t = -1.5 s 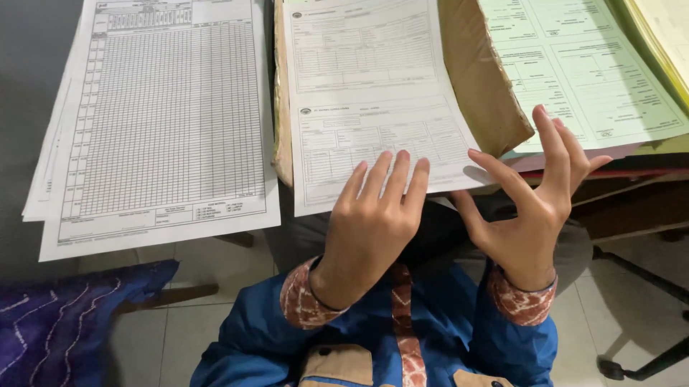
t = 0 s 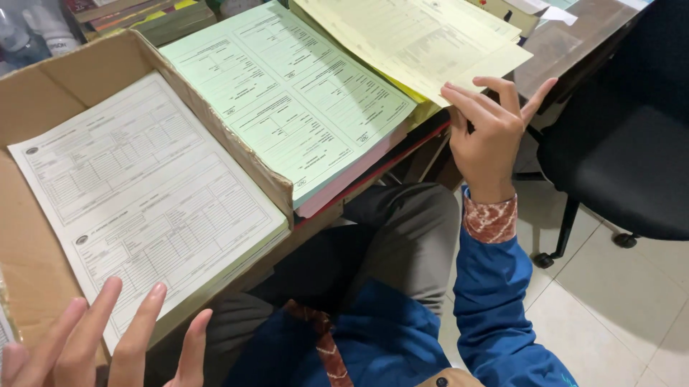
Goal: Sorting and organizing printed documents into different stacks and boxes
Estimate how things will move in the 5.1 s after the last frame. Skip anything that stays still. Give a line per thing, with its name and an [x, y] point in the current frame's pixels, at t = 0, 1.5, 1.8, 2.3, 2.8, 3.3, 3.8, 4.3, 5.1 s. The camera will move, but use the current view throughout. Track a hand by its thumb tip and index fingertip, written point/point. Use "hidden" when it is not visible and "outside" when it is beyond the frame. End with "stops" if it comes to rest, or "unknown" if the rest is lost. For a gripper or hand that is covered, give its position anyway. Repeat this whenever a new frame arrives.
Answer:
yellow form with a large table: [415, 38] [80, 236] [101, 217] [68, 193] stops
green four-panel form: [289, 95] [289, 95] [289, 95] [312, 109] [293, 160] [240, 221] [221, 235] outside [35, 339]
left hand: [209, 317]/[157, 298] [140, 370]/[116, 353] [122, 336]/[115, 333] [193, 313]/[184, 309] [298, 258]/[283, 269] [268, 320]/[245, 339] [166, 366]/[124, 365] outside outside
right hand: [447, 96]/[442, 90] [182, 325]/[170, 307] [213, 261]/[194, 267] [350, 177]/[320, 172] [355, 241]/[352, 246] [320, 307]/[321, 300] [359, 275]/[363, 256] outside [223, 376]/[141, 311]

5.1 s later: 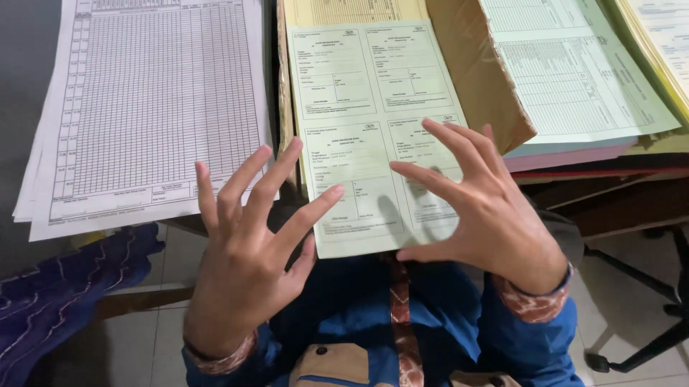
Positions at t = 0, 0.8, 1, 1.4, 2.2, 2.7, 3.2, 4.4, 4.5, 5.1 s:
green four-panel form: [379, 129] [342, 83] [342, 83] hidden hidden hidden hidden hidden hidden hidden
white dense grid sheet: [156, 102] [170, 109] [230, 101] [389, 113] [393, 79] [430, 75] [430, 75] [430, 75] [430, 75] hidden
yellow four-panel form: [668, 32] [668, 32] [668, 32] [668, 32] [668, 32] outside outside [390, 86] [388, 76] [394, 64]
left hand: [309, 222]/[336, 192] [63, 235]/[99, 219] [202, 202]/[216, 193] [391, 213]/[397, 210] [404, 189]/[413, 163] [450, 199]/[451, 171] [469, 194]/[476, 166] [419, 227]/[411, 175] [416, 220]/[403, 164] [440, 202]/[426, 142]
right hand: [398, 255]/[392, 162] [391, 183]/[404, 120] [395, 165]/[454, 91] [468, 209]/[525, 208] [508, 156]/[528, 135] outside outside [428, 197]/[425, 169] [430, 196]/[439, 164] [569, 141]/[563, 126]

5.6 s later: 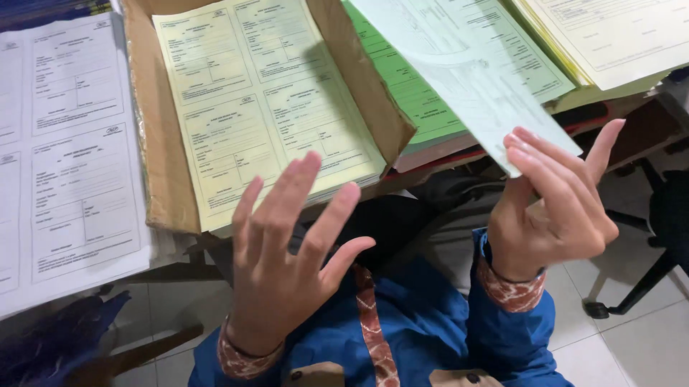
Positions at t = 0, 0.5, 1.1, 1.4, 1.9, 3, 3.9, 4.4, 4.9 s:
green form with two tables: [458, 59] [290, 148] [207, 99] [182, 107] [182, 107] [243, 121] stops
white four-panel form: [54, 151] [54, 151] [54, 151] [54, 151] [54, 151] [54, 151] [54, 151] [49, 174] [52, 179]
left hand: [380, 231]/[348, 191] [282, 282]/[279, 281] [266, 251]/[256, 215] [179, 281]/[161, 268] [251, 231]/[233, 198] [250, 238]/[249, 230] [196, 230]/[115, 189] [17, 371]/outside outside
right hand: [526, 147]/[506, 156] [360, 284]/[342, 269] [300, 192]/[286, 201] [321, 176]/[326, 166] [347, 177]/[358, 157] [344, 195]/[341, 191] [316, 186]/[356, 141] [399, 174]/[417, 183] [380, 196]/[407, 189]

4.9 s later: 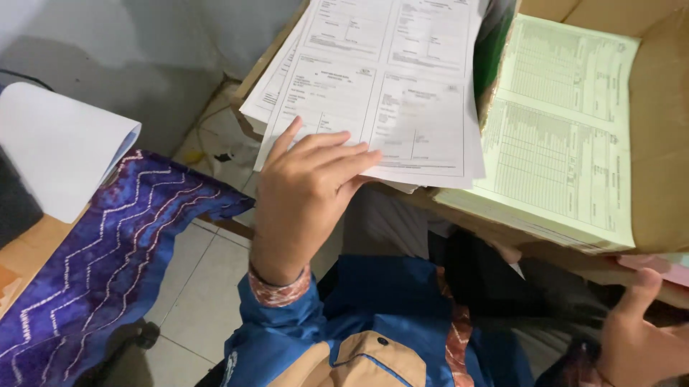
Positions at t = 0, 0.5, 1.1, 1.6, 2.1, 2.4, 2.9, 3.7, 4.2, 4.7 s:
white four-panel form: [377, 75] [377, 66] [599, 135] [574, 110] [600, 116] [600, 116] [600, 116] [600, 116] hidden hidden
yellow checklist form: outside outside outside outside outside outside outside [609, 139] [603, 96] [611, 116]
white form with two wide-column tables: hidden [414, 141] [348, 75] stops
left hand: [370, 165]/[377, 154] [372, 123]/[382, 121] [618, 266]/[622, 257] [583, 226]/[598, 206] [630, 227]/[639, 218] [641, 251]/[646, 247] [686, 273]/outside [508, 190]/[522, 196] [540, 206]/[558, 191] [579, 213]/[586, 206]
right hand: [653, 272]/outside [664, 271]/outside [676, 276]/[684, 282] [671, 232]/outside outside outside outside [561, 258]/[590, 205] [563, 202]/[613, 147] outside

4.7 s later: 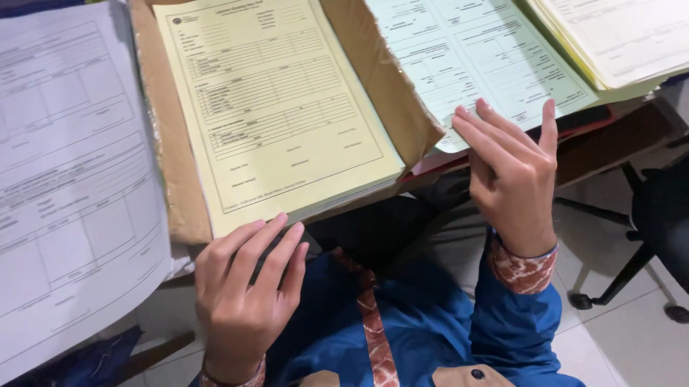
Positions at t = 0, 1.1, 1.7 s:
green four-panel form: [474, 54] [484, 120] [395, 169]
left hand: [302, 236]/[301, 226] [480, 247]/[489, 235] [360, 294]/[351, 295]
right hand: [481, 143]/[451, 122] [518, 249]/[525, 251] [423, 266]/[421, 266]

